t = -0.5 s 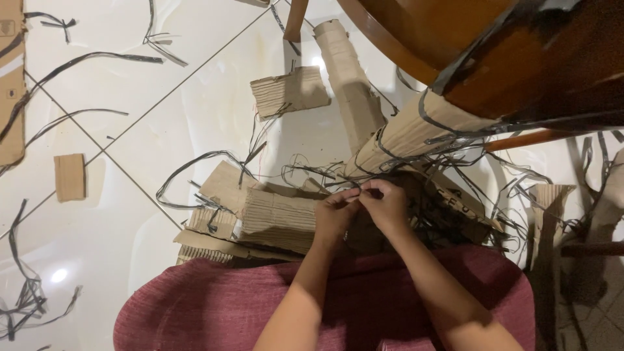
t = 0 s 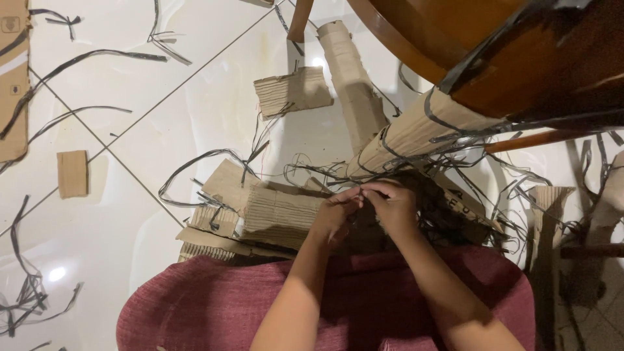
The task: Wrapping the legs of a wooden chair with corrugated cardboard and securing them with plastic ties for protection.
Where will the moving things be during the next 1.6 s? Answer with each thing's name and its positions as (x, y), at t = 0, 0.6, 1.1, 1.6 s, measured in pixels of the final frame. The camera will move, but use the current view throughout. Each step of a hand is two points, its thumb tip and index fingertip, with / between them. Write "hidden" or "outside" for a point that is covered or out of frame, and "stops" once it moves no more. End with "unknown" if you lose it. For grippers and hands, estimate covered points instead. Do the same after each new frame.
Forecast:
black plastic tie strand: (362, 192) (365, 179) (354, 206) (318, 184)
left hand: (361, 202)/(361, 190) (333, 198)/(339, 192) (355, 225)/(344, 211) (313, 179)/(319, 173)
right hand: (367, 187)/(362, 181) (389, 178)/(390, 176) (364, 213)/(365, 210) (348, 224)/(342, 223)

